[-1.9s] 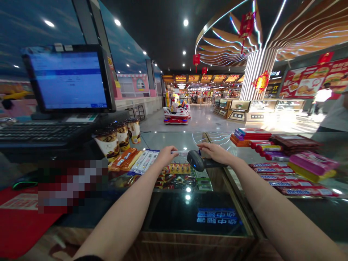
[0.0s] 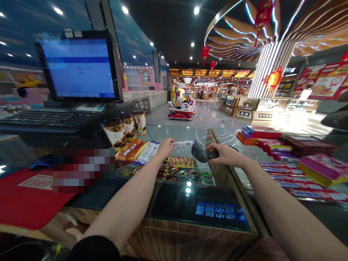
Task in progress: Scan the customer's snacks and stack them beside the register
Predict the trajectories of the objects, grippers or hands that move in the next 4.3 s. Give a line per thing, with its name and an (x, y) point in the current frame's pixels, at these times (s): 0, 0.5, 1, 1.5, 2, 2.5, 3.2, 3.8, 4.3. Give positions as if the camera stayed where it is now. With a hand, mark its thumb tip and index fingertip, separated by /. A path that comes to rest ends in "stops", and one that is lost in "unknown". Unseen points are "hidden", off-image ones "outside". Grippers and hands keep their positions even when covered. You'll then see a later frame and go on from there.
slim white and blue snack packet: (183, 144) (183, 145) (179, 148) (172, 152) (163, 145) (152, 152) stops
left hand: (174, 144)/(176, 144) (175, 146)/(176, 145) (171, 153)/(177, 148) (170, 159)/(173, 155) (161, 150)/(162, 146) (146, 152)/(145, 149) (147, 150)/(145, 148) (185, 134)/(186, 131) (240, 143)/(239, 141)
right hand: (210, 162)/(207, 152) (210, 154)/(207, 152) (218, 143)/(216, 145) (221, 141)/(219, 145) (232, 143)/(228, 144) (233, 144)/(230, 145) (234, 143)/(231, 145) (251, 146)/(246, 145) (289, 159)/(279, 158)

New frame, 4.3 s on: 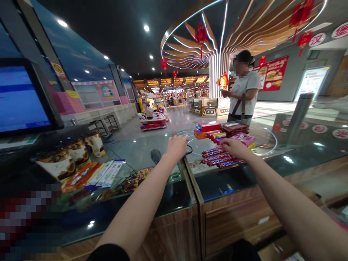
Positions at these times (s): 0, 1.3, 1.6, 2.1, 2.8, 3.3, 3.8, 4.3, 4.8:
black handheld barcode scanner: (158, 157) (158, 157) (158, 157) (158, 157) (158, 157) (158, 157) (158, 157) (161, 162) (166, 158)
red Mentos candy roll: (213, 151) (216, 147) (215, 145) (195, 141) (146, 148) (140, 155) (138, 159) stops
left hand: (186, 143)/(188, 141) (206, 151)/(210, 149) (203, 146)/(207, 144) (183, 142)/(187, 138) (139, 150)/(143, 145) (134, 159)/(138, 155) (134, 163)/(139, 160) stops
right hand: (224, 145)/(220, 146) (229, 147)/(222, 143) (227, 147)/(221, 143) (210, 142)/(206, 139) (170, 146)/(165, 144) (164, 151)/(158, 151) (162, 151)/(157, 150) (170, 168)/(165, 156) (177, 162)/(170, 154)

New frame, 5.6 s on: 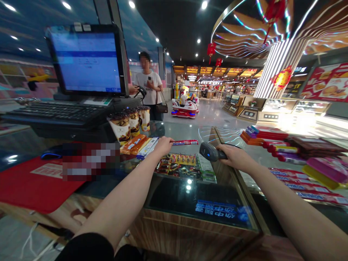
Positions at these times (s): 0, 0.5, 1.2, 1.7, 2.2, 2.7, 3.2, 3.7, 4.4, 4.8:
red Mentos candy roll: (184, 143) (185, 142) (186, 143) (186, 142) (186, 142) (187, 138) (166, 140) (156, 147) (153, 150) (155, 150)
left hand: (172, 143)/(175, 142) (172, 143)/(174, 142) (174, 144)/(175, 143) (174, 145)/(176, 142) (173, 145)/(176, 142) (173, 145)/(176, 139) (154, 149)/(154, 144) (149, 160)/(146, 157) (154, 164)/(149, 155) (154, 167)/(156, 153)
right hand: (222, 159)/(217, 152) (220, 160)/(215, 151) (226, 160)/(214, 150) (209, 144)/(204, 141) (201, 137)/(198, 137) (204, 129)/(200, 131) (176, 130)/(175, 133) (163, 136)/(161, 139) (160, 138)/(158, 138) (163, 140)/(162, 140)

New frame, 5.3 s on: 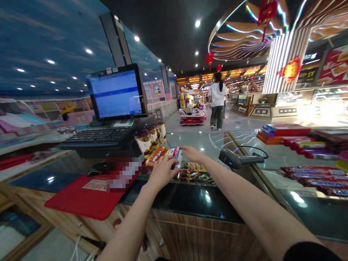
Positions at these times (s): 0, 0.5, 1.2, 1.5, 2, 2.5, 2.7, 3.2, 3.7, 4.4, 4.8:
red Mentos candy roll: (303, 170) (303, 170) (303, 170) (303, 170) (303, 170) (303, 170) (303, 170) (311, 161) (300, 150) (230, 138) (209, 145)
left hand: (179, 170)/(178, 164) (180, 169)/(180, 161) (198, 157)/(201, 154) (203, 149)/(207, 147) (237, 142)/(240, 141) (280, 149)/(282, 148) (287, 156)/(289, 154) (288, 162)/(288, 159) (280, 150)/(283, 149) (215, 137)/(218, 136) (197, 145)/(200, 144)
right hand: (182, 151)/(179, 149) (187, 150)/(184, 147) (216, 139)/(210, 136) (237, 138)/(229, 136) (284, 142)/(272, 140) (320, 153)/(303, 149) (326, 156)/(309, 152) (338, 161)/(319, 157) (327, 152)/(308, 144) (248, 140)/(240, 135) (224, 135)/(219, 139)

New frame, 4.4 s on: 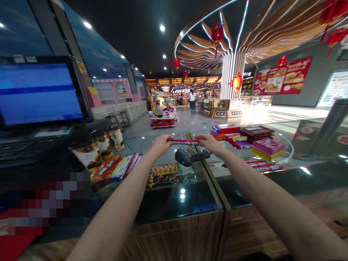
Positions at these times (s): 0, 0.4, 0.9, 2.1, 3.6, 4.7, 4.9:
black handheld barcode scanner: (188, 157) (188, 157) (188, 157) (186, 160) (192, 161) (192, 164) (192, 164)
red Mentos candy roll: (184, 142) (167, 150) (164, 156) stops
left hand: (171, 143)/(175, 141) (155, 152)/(159, 151) (154, 159)/(157, 157) (153, 158)/(157, 158) (152, 159)/(155, 158) (155, 164)/(154, 162) (154, 163)/(154, 162)
right hand: (200, 142)/(193, 139) (180, 140)/(177, 143) (178, 140)/(176, 147) (198, 164)/(189, 156) (205, 164)/(194, 155) (190, 143)/(189, 148) (180, 143)/(181, 148)

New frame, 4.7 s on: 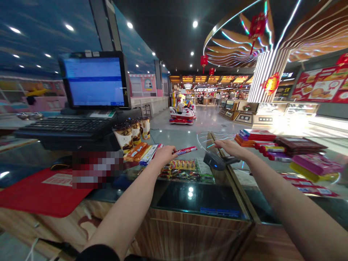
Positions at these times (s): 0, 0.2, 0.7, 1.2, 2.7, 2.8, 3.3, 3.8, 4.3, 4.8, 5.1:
red Mentos candy roll: (185, 151) (186, 151) (187, 144) (167, 145) (143, 152) (142, 152) (141, 152) stops
left hand: (177, 155)/(176, 153) (177, 154)/(176, 153) (178, 149)/(177, 147) (160, 152)/(159, 151) (143, 161)/(138, 162) (141, 161)/(137, 162) (134, 159)/(134, 158) (130, 153)/(136, 150) (158, 145)/(163, 143) (198, 142)/(201, 141) (218, 141)/(220, 141)
right hand: (215, 142)/(212, 147) (204, 139)/(204, 145) (201, 136)/(198, 139) (178, 137)/(176, 140) (150, 142)/(149, 143) (149, 143)/(149, 143) (149, 143)/(148, 145) (163, 138)/(162, 141) (194, 133)/(191, 137) (243, 141)/(235, 144) (265, 147)/(256, 150)

